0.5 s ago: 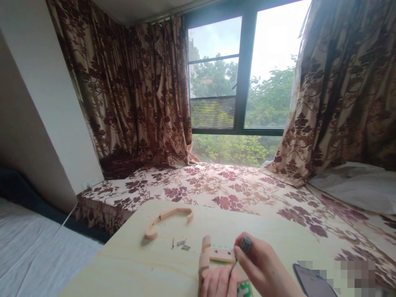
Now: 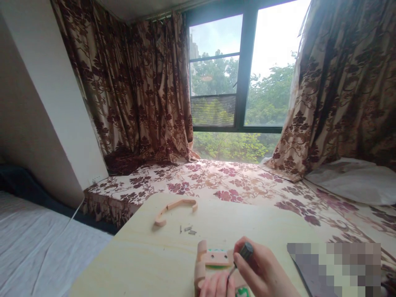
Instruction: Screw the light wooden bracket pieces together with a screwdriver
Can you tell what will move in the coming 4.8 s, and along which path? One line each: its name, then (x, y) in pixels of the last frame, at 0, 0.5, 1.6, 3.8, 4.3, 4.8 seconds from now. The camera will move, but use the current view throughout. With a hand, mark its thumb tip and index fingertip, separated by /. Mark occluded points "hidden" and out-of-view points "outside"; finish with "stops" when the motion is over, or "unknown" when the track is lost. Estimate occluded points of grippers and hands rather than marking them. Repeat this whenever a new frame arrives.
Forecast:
black-handled screwdriver: (241, 258) (244, 269) (235, 261) (234, 262) (232, 260) (235, 258)
left hand: (224, 279)/(233, 275) (235, 296)/(235, 284) outside/(237, 281) unknown
right hand: (234, 251)/(238, 264) (249, 279)/(241, 278) (243, 260)/(244, 269) (245, 262)/(237, 264) (242, 262)/(238, 267) (241, 259)/(239, 261)

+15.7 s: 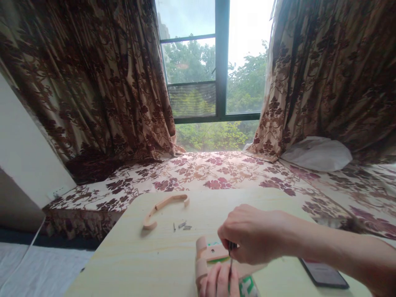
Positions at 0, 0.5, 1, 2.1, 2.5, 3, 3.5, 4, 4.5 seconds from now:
black-handled screwdriver: (232, 247) (232, 246) (229, 239) (232, 245) stops
right hand: (237, 250)/(231, 251) (239, 249)/(232, 249) (234, 241)/(228, 244) (241, 243)/(238, 248) (240, 244)/(235, 247) (243, 245)/(238, 246) (241, 244)/(241, 249) (240, 246)/(241, 250) (239, 242)/(240, 247)

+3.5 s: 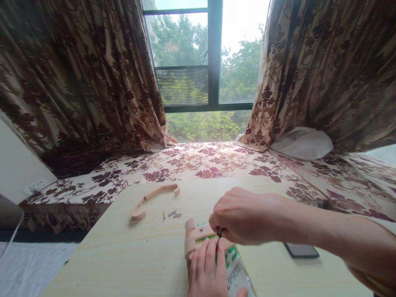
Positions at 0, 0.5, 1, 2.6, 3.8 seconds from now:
left hand: (235, 280)/(221, 244) (242, 287)/(221, 243) (241, 288)/(221, 244) (210, 254)/(220, 243) (242, 287)/(222, 245)

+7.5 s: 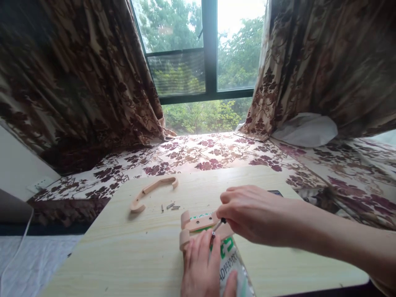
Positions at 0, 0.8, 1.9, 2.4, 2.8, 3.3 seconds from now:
black-handled screwdriver: (223, 220) (213, 224) (214, 229) (214, 223) (211, 221) (212, 220)
right hand: (232, 220)/(236, 229) (214, 219)/(214, 222) (213, 222)/(214, 227) (219, 218)/(217, 223) (215, 213)/(213, 220) (217, 213)/(216, 218)

